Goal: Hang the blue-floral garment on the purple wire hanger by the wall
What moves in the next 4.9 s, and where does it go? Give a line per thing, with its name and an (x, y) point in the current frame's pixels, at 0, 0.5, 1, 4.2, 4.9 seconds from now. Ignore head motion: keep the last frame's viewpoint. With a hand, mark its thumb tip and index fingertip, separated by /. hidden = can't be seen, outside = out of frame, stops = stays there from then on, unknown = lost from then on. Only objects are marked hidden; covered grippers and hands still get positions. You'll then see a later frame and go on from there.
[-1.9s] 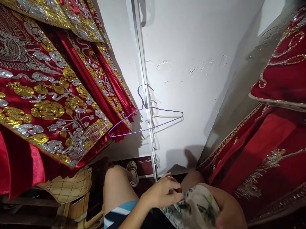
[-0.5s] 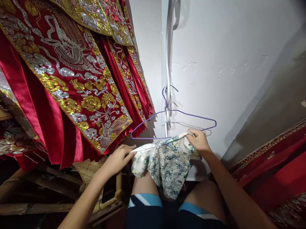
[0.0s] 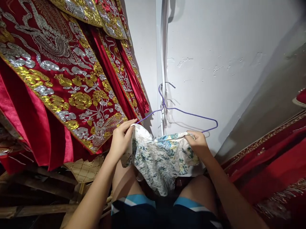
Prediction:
blue-floral garment: (162, 159) (165, 162) (171, 156) (152, 146) (156, 150)
left hand: (133, 126)/(137, 120) (134, 122)/(139, 118) (146, 120)/(144, 117) unknown
right hand: (186, 136)/(193, 141) (187, 139)/(196, 143) (204, 130)/(214, 110) (170, 163)/(169, 168) (173, 167)/(178, 178)

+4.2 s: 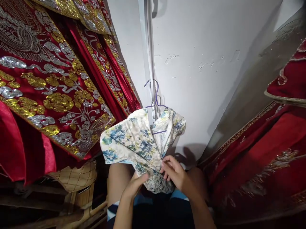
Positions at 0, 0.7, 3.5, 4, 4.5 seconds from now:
blue-floral garment: (143, 146) (149, 150) (158, 167) (162, 194) (154, 162)
right hand: (162, 161)/(162, 166) (165, 165)/(171, 175) (179, 154)/(169, 163) (165, 180)/(159, 175) (169, 133)/(163, 129)

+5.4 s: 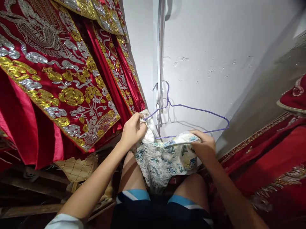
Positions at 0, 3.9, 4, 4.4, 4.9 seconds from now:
blue-floral garment: (165, 159) (142, 151) (144, 151) (150, 145) (155, 139)
purple wire hanger: (177, 117) (156, 115) stops
right hand: (193, 142)/(188, 136) (157, 165)/(162, 173) (159, 163)/(162, 174) (159, 164)/(163, 172) (158, 145)/(158, 153)

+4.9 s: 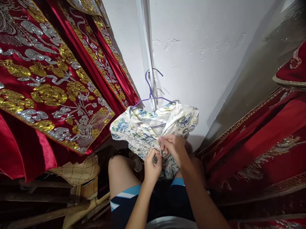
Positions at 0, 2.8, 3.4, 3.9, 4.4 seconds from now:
blue-floral garment: (153, 132) (161, 135) (167, 146) (183, 164) (179, 185)
left hand: (160, 154)/(160, 159) (122, 141)/(122, 137) (152, 137)/(155, 142) (180, 151)/(179, 139) (163, 204)/(161, 196)
right hand: (157, 137)/(159, 145) (162, 147)/(164, 155) (172, 155)/(176, 162) unknown

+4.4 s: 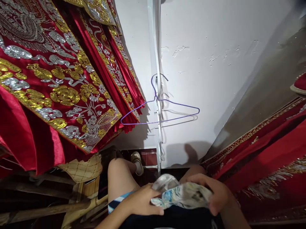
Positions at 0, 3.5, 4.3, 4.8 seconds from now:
blue-floral garment: (182, 194) (131, 174) (153, 147) (149, 140)
right hand: (219, 221)/(191, 200) (155, 204)/(138, 172) (183, 164)/(173, 160) (164, 161)/(165, 173)

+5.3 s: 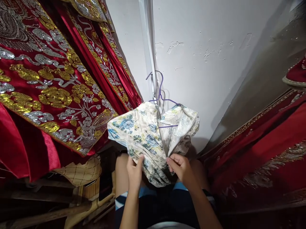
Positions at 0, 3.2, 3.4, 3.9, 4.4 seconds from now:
blue-floral garment: (152, 140) (184, 179) (176, 169) (156, 156) (160, 153)
purple wire hanger: (160, 107) (160, 107) (160, 107) (160, 107) (171, 110)
left hand: (142, 155)/(137, 151) (175, 159)/(182, 161) (164, 169)/(157, 172) (136, 163)/(131, 170) (126, 125)/(131, 122)
right hand: (167, 157)/(172, 169) (189, 154)/(176, 167) (183, 163)/(181, 161) (173, 122)/(169, 118) (181, 132)/(184, 134)

